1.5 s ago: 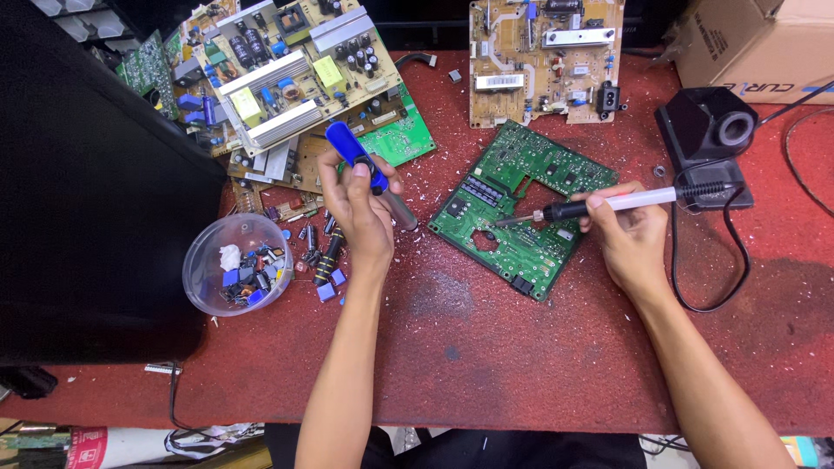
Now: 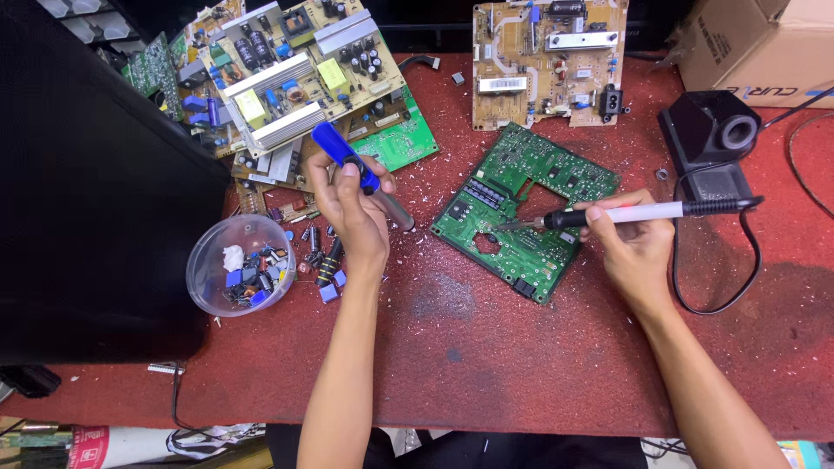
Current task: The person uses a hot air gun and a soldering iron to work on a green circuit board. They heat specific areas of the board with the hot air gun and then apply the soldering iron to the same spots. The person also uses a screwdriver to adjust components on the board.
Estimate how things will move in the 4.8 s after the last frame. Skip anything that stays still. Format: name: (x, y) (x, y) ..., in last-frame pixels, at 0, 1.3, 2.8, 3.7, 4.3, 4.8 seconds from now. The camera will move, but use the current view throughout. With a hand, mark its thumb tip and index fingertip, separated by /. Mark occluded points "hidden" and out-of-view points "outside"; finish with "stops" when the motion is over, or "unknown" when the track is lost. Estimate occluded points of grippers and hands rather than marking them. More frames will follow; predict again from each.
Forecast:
blue desoldering pump: (364, 176) (358, 175) (354, 177) (379, 170) (419, 166) (441, 178)
white and black soldering iron: (618, 215) (611, 223) (527, 152) (553, 172) (623, 200) (637, 201)
left hand: (347, 163)/(342, 154) (341, 163)/(336, 151) (335, 163)/(330, 153) (406, 171)/(371, 131) (442, 180)/(424, 142) (462, 194)/(449, 158)
right hand: (589, 208)/(597, 206) (566, 223)/(583, 216) (497, 187)/(510, 164) (513, 192)/(527, 177) (591, 196)/(601, 190) (608, 190)/(616, 190)

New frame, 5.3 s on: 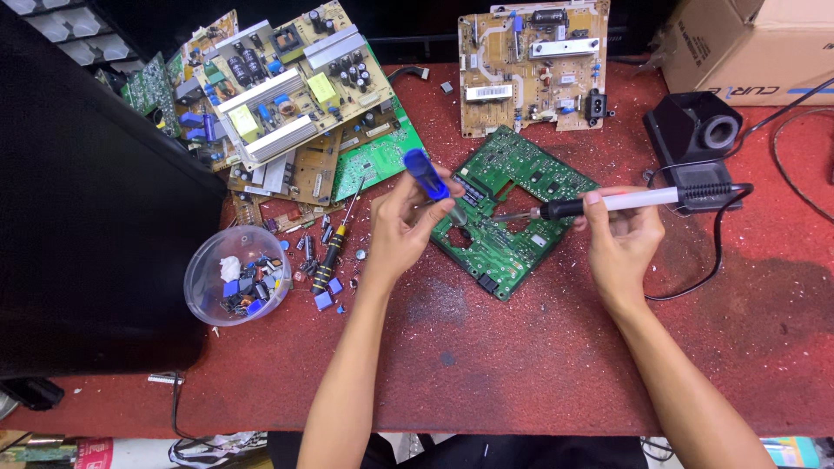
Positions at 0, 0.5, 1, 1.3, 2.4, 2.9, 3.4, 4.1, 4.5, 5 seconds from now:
blue desoldering pump: (435, 189) (371, 168) (355, 170) (357, 171) (357, 201) (359, 186) (359, 161) (369, 163) stops
white and black soldering iron: (618, 202) (599, 204) stops
left hand: (455, 202)/(447, 173) (392, 170)/(377, 144) (371, 167)/(350, 137) (372, 170)/(355, 139) (331, 176)/(357, 176) (355, 175)/(336, 174) (370, 165)/(345, 137) (383, 169)/(352, 139) stops
right hand: (591, 192)/(599, 191) (570, 199)/(579, 194) (565, 201)/(573, 196) (559, 206)/(570, 201) (565, 200)/(571, 195) (562, 201)/(568, 195) (570, 198)/(574, 193) (559, 210)/(568, 201) (566, 204)/(574, 198) (567, 201)/(574, 197)

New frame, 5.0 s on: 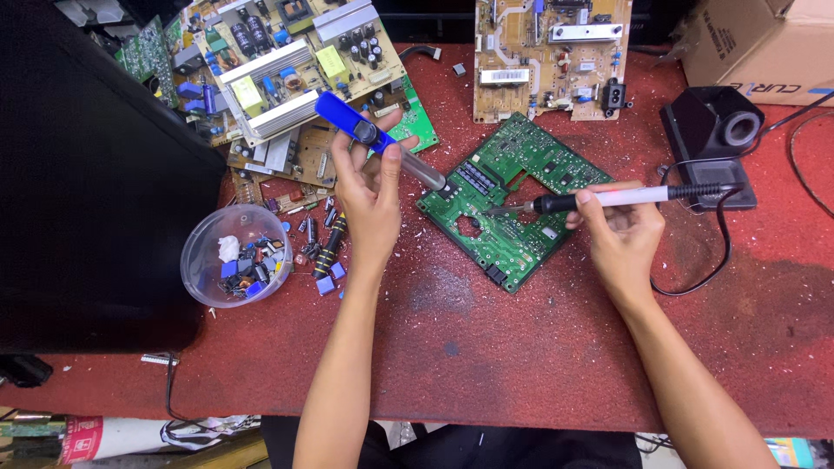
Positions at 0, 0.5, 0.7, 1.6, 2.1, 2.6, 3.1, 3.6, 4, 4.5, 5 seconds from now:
blue desoldering pump: (382, 142) (381, 143) (382, 142) (390, 145) (390, 145) (390, 146) (392, 145) (398, 148) stops
white and black soldering iron: (609, 198) (608, 196) (609, 195) (610, 200) (609, 213) (611, 211) (608, 209) (599, 211) (594, 221) (594, 221) (591, 227)
left hand: (395, 147)/(366, 117) (395, 148)/(365, 116) (395, 148)/(365, 116) (405, 150)/(376, 120) (407, 151)/(380, 121) (405, 151)/(379, 120) (408, 152)/(381, 121) (414, 153)/(388, 123) stops
right hand: (582, 193)/(590, 189) (584, 188)/(589, 189) (586, 186)/(589, 189) (584, 193)/(587, 196) (580, 203)/(589, 203) (581, 203)/(591, 202) (580, 202)/(590, 201) (567, 208)/(581, 206) (564, 213)/(578, 216) (566, 212)/(580, 213) (558, 218)/(573, 220)

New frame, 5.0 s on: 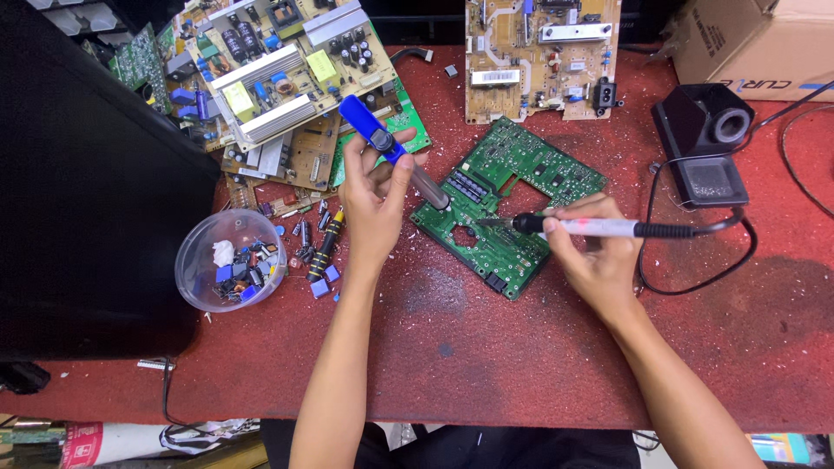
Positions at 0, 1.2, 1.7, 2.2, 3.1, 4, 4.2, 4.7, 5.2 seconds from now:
blue desoldering pump: (394, 151) (424, 163) (438, 169) (440, 170) (467, 186) (344, 175) (348, 182) (362, 187) (372, 174)
white and black soldering iron: (581, 225) (603, 198) (620, 196) (620, 196) (615, 193) (602, 204) (596, 214) (588, 224) (582, 231)
left hand: (409, 158)/(383, 128) (437, 172)/(416, 137) (452, 181)/(431, 143) (455, 182)/(434, 144) (482, 196)/(458, 163) (312, 161)/(360, 158) (309, 168)/(371, 178) (327, 162)/(353, 162) (359, 159)/(346, 158)
right hand: (548, 217)/(564, 218) (578, 193)/(582, 190) (594, 185)/(600, 184) (593, 184)/(602, 182) (590, 184)/(596, 184) (572, 196)/(580, 196) (563, 208)/(574, 206) (556, 217)/(568, 216) (550, 221)/(564, 219)

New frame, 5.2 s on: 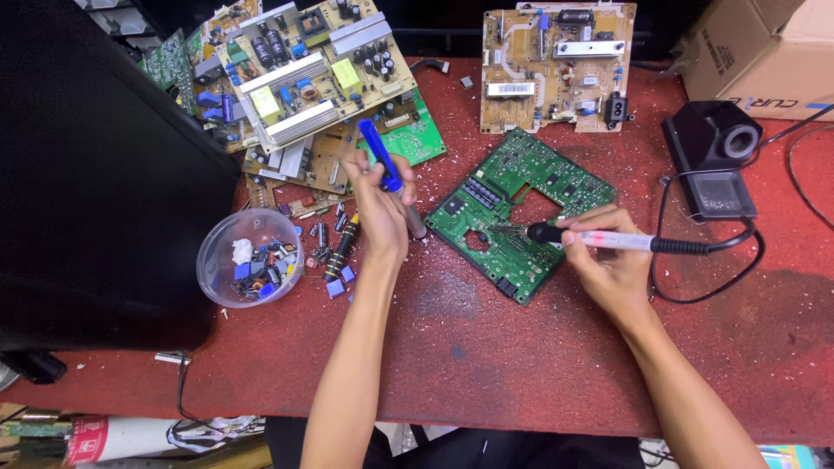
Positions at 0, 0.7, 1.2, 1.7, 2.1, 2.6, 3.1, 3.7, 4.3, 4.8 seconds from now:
blue desoldering pump: (392, 179) (414, 159) (424, 160) (443, 164) (445, 166) (445, 165) (442, 165) (439, 165) (433, 161) (433, 161)
white and black soldering iron: (596, 238) (601, 227) (595, 238) (592, 245) (598, 233) (614, 210) (614, 210) (616, 217) stops
left hand: (381, 163)/(367, 162) (428, 167)/(417, 130) (438, 171)/(426, 136) (457, 175)/(443, 143) (460, 178)/(446, 145) (459, 177)/(444, 146) (457, 177)/(443, 145) (455, 177)/(440, 145) (450, 175)/(433, 144) (449, 174)/(432, 143)
right hand: (563, 228)/(577, 227) (567, 223)/(583, 224) (559, 229)/(573, 229) (553, 231)/(569, 232) (566, 222)/(582, 221) (591, 201)/(595, 201) (593, 201)/(596, 202) (590, 210)/(596, 210) stops

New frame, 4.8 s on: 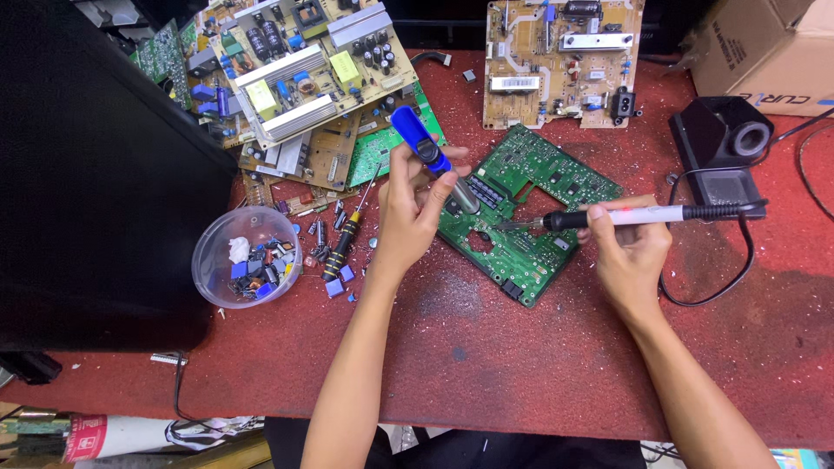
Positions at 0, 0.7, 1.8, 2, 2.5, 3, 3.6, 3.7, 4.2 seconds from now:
blue desoldering pump: (435, 159) (435, 159) (438, 161) (436, 161) (436, 161) (437, 162) (443, 165) (444, 165) (458, 172)
white and black soldering iron: (622, 218) (622, 217) (617, 212) (620, 206) (621, 208) (620, 215) (618, 224) (621, 222) (642, 219)
left hand: (452, 173)/(434, 141) (453, 173)/(435, 140) (454, 174)/(436, 142) (453, 174)/(436, 141) (454, 174)/(437, 142) (454, 174)/(437, 142) (459, 177)/(443, 144) (461, 177)/(444, 144) (475, 185)/(461, 157)
right hand: (593, 208)/(601, 207) (594, 206)/(602, 206) (588, 206)/(596, 210) (593, 199)/(596, 199) (592, 204)/(598, 203) (591, 208)/(598, 207) (588, 213)/(598, 213) (590, 212)/(600, 214) (613, 206)/(623, 209)

